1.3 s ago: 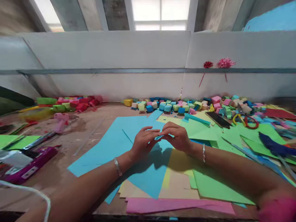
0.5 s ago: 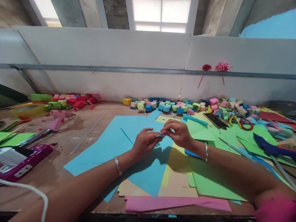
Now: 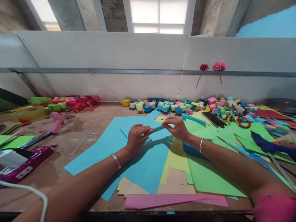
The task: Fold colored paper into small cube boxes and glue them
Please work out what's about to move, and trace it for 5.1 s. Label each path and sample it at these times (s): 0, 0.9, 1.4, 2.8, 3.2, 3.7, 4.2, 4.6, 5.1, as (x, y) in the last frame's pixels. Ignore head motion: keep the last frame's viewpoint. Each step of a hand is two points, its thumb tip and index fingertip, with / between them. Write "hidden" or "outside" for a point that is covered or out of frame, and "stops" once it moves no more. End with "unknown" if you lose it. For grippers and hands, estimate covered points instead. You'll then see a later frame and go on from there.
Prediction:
folded light blue paper: (158, 129) (158, 133) (157, 131) (158, 135) (158, 136) (157, 138) (157, 135) (156, 132) (153, 133)
left hand: (153, 131)/(153, 131) (154, 130)/(154, 132) (154, 130)/(155, 130) (152, 135)/(155, 133) (153, 139)/(159, 135) (156, 136)/(156, 135) (151, 132)/(154, 133) (149, 128)/(151, 130) (156, 132)/(154, 136)
right hand: (162, 125)/(161, 126) (163, 130)/(163, 133) (163, 129)/(161, 129) (163, 131)/(161, 134) (165, 131)/(164, 134) (160, 134)/(160, 137) (165, 131)/(164, 135) (165, 131)/(165, 134) (159, 138)/(159, 141)

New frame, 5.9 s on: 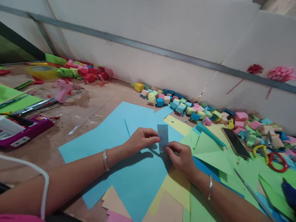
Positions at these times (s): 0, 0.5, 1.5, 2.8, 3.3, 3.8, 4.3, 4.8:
folded light blue paper: (163, 138) (165, 155) (166, 143) (161, 153) (161, 153) (165, 154) (163, 153) (159, 153)
left hand: (160, 138)/(157, 142) (163, 152)/(159, 157) (159, 145)/(161, 145) (156, 152)/(155, 156) (157, 152)/(159, 154) (163, 156)/(160, 152) (149, 155)/(158, 153) (150, 181)/(156, 156)
right hand: (165, 149)/(166, 155) (173, 141)/(174, 145) (173, 138)/(172, 144) (169, 152)/(168, 159) (164, 156)/(166, 152) (177, 157)/(178, 155) (177, 157)/(177, 155) (170, 161)/(162, 150)

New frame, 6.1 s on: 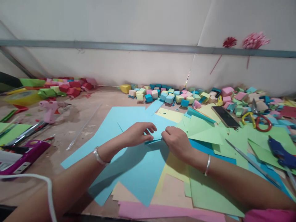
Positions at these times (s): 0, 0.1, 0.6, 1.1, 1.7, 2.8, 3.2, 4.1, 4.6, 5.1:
folded light blue paper: (154, 139) (155, 136) (155, 134) (155, 143) (155, 148) (157, 151) (157, 152) (157, 144) (159, 147) (159, 145)
left hand: (153, 138)/(155, 133) (153, 136)/(156, 132) (156, 134)/(159, 127) (153, 136)/(155, 137) (149, 144)/(156, 139) (146, 147)/(152, 143) (149, 147)/(153, 138) (155, 139)/(152, 135) (154, 141)/(156, 144) (153, 157)/(155, 148)
right hand: (168, 134)/(167, 139) (167, 133)/(167, 138) (166, 131)/(159, 129) (166, 137)/(167, 143) (167, 142)/(164, 144) (173, 155)/(174, 159) (171, 156)/(173, 160) (166, 142)/(170, 146) (170, 147)/(165, 145) (169, 147)/(166, 148)

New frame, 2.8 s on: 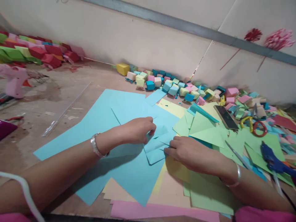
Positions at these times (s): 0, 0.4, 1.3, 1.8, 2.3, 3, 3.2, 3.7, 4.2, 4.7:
folded light blue paper: (157, 147) (156, 148) (157, 139) (158, 143) (160, 141) stops
left hand: (144, 141)/(151, 137) (148, 141)/(153, 131) (155, 133)/(151, 128) (154, 135)/(155, 139) (152, 153)/(155, 144) (154, 137)/(151, 142) (154, 137)/(146, 141) (156, 137)/(151, 136) (153, 132)/(149, 135) (153, 136)/(160, 119)
right hand: (174, 153)/(174, 157) (172, 154)/(174, 158) (169, 139)/(172, 143) (171, 144)/(165, 140) (170, 143)/(166, 144) (169, 140)/(169, 144) (170, 138)/(170, 141) (171, 137)/(171, 139) (172, 136)/(172, 138) (171, 136)/(170, 124)

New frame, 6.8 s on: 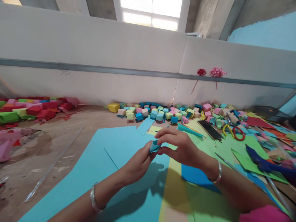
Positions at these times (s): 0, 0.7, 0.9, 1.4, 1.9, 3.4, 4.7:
folded light blue paper: (155, 147) (159, 146) (156, 151) (154, 152) (154, 148) (157, 152) (161, 152)
left hand: (157, 151)/(160, 153) (159, 150)/(164, 148) (159, 149)/(160, 153) (155, 147)/(158, 151) (153, 145)/(156, 146) (154, 152)/(157, 153) (149, 151)/(150, 158)
right hand: (159, 149)/(159, 149) (166, 133)/(164, 125) (164, 138)/(160, 130) (158, 144)/(157, 140) (163, 141)/(161, 140) (163, 146)/(158, 146) (168, 145)/(171, 151)

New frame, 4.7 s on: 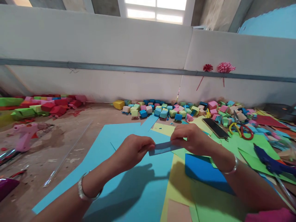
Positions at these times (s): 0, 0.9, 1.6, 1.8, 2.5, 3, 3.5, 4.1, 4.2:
folded light blue paper: (165, 147) (150, 136) (150, 138) (154, 139) (158, 141) (160, 150) (158, 146) (156, 155) (157, 156)
left hand: (153, 146)/(153, 153) (154, 135)/(152, 138) (154, 140)/(156, 138) (155, 141)/(159, 140) (159, 143)/(162, 147) (164, 147)/(165, 153) (158, 153)/(152, 157) (153, 166)/(155, 166) (152, 165)/(155, 168)
right hand: (171, 141)/(174, 147) (158, 145)/(159, 149) (160, 143)/(158, 139) (163, 139)/(160, 130) (164, 137)/(166, 139) (164, 136)/(164, 140) (165, 134)/(167, 137) (159, 146)/(161, 145) (159, 146)/(161, 144)

